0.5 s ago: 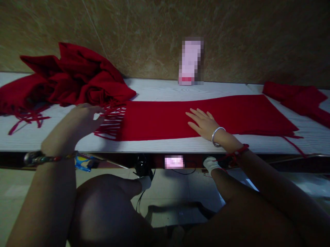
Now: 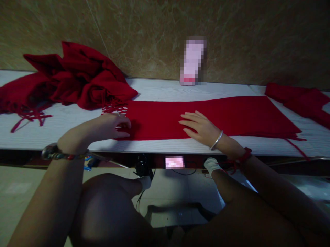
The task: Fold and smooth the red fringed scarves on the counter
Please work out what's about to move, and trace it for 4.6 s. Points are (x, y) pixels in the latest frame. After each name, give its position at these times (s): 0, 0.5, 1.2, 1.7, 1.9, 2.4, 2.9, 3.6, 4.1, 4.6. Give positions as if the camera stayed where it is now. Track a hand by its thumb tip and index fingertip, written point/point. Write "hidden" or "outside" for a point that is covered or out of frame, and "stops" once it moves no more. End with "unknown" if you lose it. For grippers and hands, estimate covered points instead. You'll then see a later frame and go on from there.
right hand: (183, 129)/(176, 124) (176, 134)/(171, 134) (179, 134)/(173, 134) (181, 133)/(174, 129) (184, 129)/(181, 130) (183, 135)/(180, 136) (187, 127)/(182, 129) (186, 134)/(180, 136) (184, 138)/(180, 140) (187, 138)/(183, 141)

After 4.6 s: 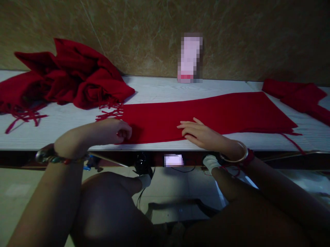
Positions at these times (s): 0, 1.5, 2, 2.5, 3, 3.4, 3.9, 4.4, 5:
left hand: (119, 135)/(125, 140) (123, 135)/(128, 138) (153, 133)/(157, 126) (161, 130)/(162, 121) (164, 125)/(161, 119) (157, 120)/(152, 120) (156, 116)/(143, 111) (154, 114)/(146, 105) (169, 122)/(163, 111)
right hand: (185, 135)/(181, 138) (185, 133)/(179, 136) (181, 140)/(171, 133) (183, 146)/(172, 133) (187, 145)/(178, 131) (180, 130)/(175, 120) (175, 131)/(170, 120) (179, 130)/(173, 119) (189, 122)/(184, 113)

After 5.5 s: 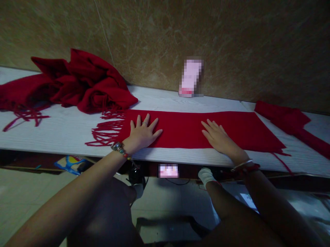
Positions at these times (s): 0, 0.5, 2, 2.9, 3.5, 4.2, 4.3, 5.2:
left hand: (161, 129)/(156, 119) (167, 123)/(166, 115) (150, 119)/(144, 112) (159, 126)/(153, 117) (157, 126)/(152, 117) (173, 138)/(171, 125) unknown
right hand: (202, 131)/(200, 123) (178, 129)/(176, 120) (186, 119)/(187, 112) (171, 134)/(171, 122) (199, 136)/(195, 127) (201, 136)/(197, 126) (201, 136)/(196, 126) (192, 135)/(187, 125)

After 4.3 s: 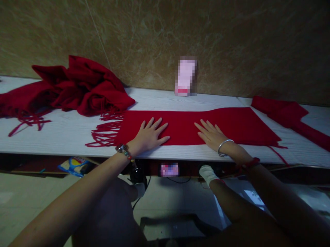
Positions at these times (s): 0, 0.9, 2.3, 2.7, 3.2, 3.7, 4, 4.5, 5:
right hand: (197, 133)/(193, 124) (188, 133)/(184, 124) unknown

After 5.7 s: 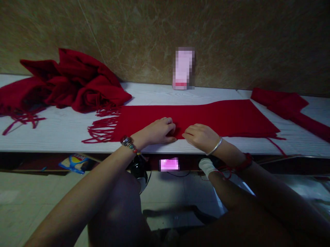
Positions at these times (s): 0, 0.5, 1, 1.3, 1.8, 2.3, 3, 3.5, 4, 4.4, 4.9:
red fringed scarf: (189, 122) (189, 122) (188, 122) (188, 123) (189, 122) (189, 122) (188, 122) (188, 122) (188, 122) (191, 115) (258, 105)
left hand: (175, 139)/(171, 135) (173, 140)/(173, 134) (173, 137)/(172, 138) (174, 133)/(176, 123) (174, 134)/(174, 121) unknown
right hand: (184, 135)/(184, 138) (185, 134)/(182, 136) (185, 136)/(181, 140) (187, 138)/(181, 141) (183, 137)/(179, 125) (180, 138)/(175, 128) (179, 133)/(175, 133) (181, 133)/(181, 138) (179, 134)/(177, 139) (187, 121)/(182, 123) (312, 98)/(292, 91)

